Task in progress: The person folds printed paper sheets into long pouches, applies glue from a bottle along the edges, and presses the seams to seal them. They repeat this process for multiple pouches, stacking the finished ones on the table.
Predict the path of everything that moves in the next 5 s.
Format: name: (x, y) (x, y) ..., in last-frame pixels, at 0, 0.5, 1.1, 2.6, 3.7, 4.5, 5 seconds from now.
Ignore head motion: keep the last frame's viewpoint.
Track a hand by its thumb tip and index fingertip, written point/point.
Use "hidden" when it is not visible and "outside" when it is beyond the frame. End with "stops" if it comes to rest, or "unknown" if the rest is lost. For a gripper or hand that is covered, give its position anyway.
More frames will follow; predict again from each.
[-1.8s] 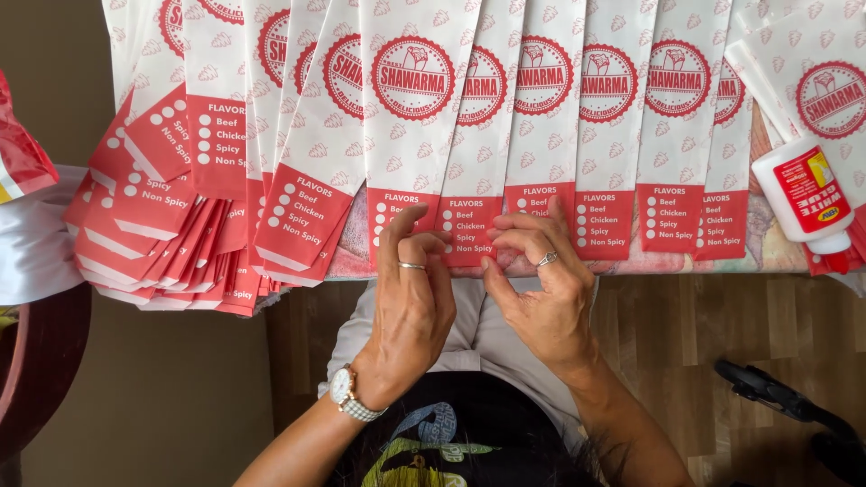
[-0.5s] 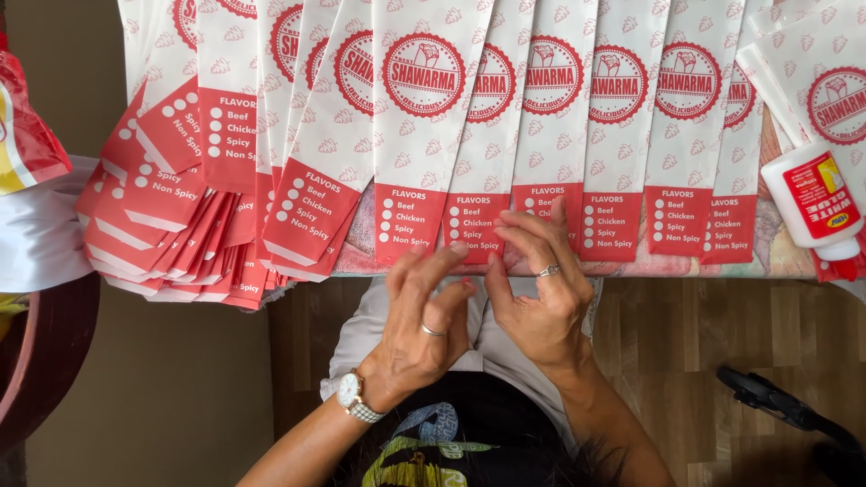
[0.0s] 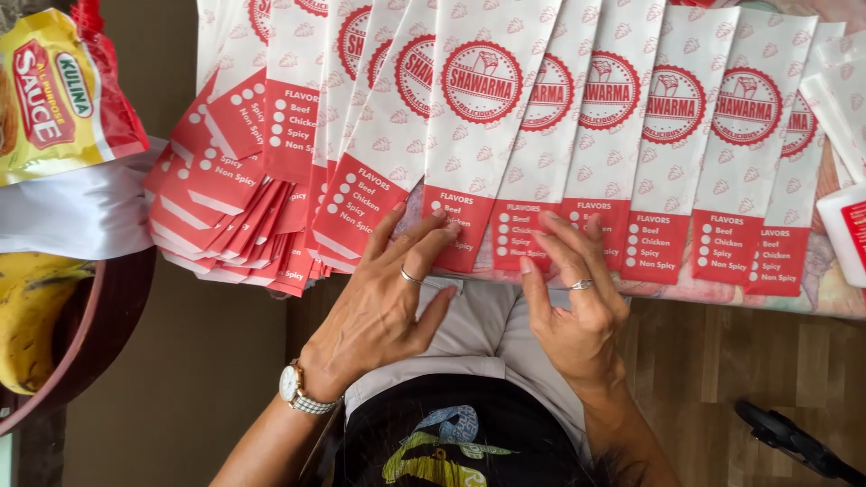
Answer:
left hand: (452, 283)/(456, 231) (443, 273)/(450, 231) (437, 266)/(434, 258) (430, 253)/(432, 243) (435, 254)/(426, 238) (450, 250)/(458, 232) (502, 221)/(494, 185)
right hand: (525, 255)/(533, 234) (467, 274)/(471, 259) (475, 271)/(475, 267) (467, 254)/(473, 246) (467, 258)/(477, 250) (502, 255)/(497, 248) (729, 249)/(772, 227)

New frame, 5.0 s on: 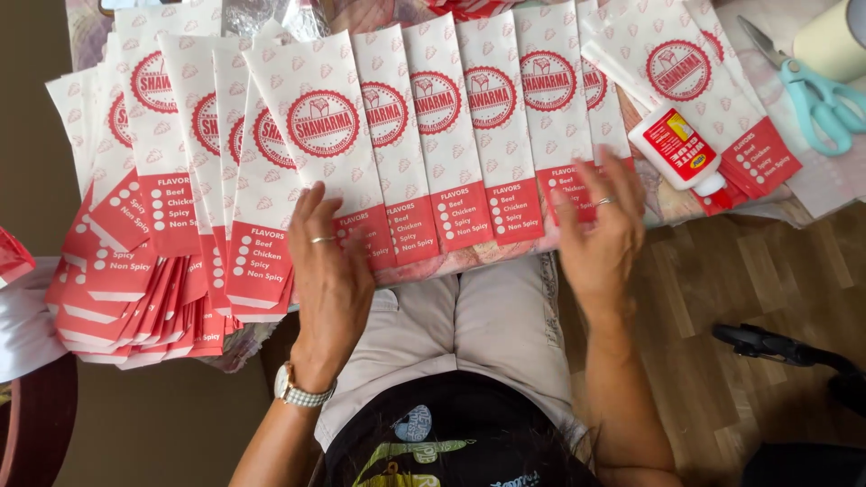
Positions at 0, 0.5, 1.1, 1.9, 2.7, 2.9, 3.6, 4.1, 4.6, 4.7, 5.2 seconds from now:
bunch of red and white shawarma paper pouches: (441, 138) (458, 140) (509, 141) (457, 102) (435, 122) (437, 122) (434, 117) (434, 118) (467, 184) (460, 195) (464, 206)
left hand: (362, 230)/(341, 202) (442, 188)/(406, 141) (495, 126)/(462, 102) (455, 106)/(452, 109) (461, 116)/(455, 92) (471, 120)/(464, 93) (477, 122)/(459, 97) (477, 123)/(457, 100) (354, 148)/(326, 97) (370, 180)/(339, 101) (420, 188)/(385, 129)
right hand: (549, 193)/(571, 166) (566, 188)/(588, 161) (506, 175)/(581, 75) (547, 202)/(577, 122) (553, 246)/(576, 201) (555, 239)/(570, 207) (544, 238)/(556, 212) (534, 244)/(558, 211) (592, 220)/(611, 203) (590, 218)/(601, 205) (582, 220)/(620, 174)

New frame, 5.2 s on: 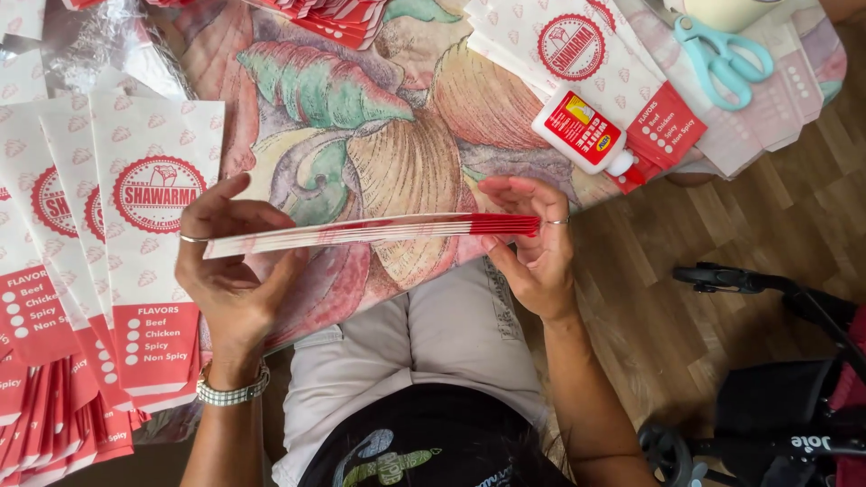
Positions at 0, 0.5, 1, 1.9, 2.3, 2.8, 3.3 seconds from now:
bunch of red and white shawarma paper pouches: (376, 230) (381, 224) (377, 226) (357, 286) (361, 285) (415, 257) (374, 241)
left hand: (302, 237)/(242, 185) (312, 232)/(267, 185) (307, 226)/(158, 161) (534, 259)/(524, 260) (534, 249)/(525, 249) (465, 266)/(501, 169) (264, 262)/(239, 205)
right hand: (484, 237)/(512, 184) (511, 231)/(523, 184) (523, 230)/(533, 217) (516, 268)/(523, 260) (520, 264)/(521, 245) (531, 229)/(541, 223) (509, 218)/(518, 211)

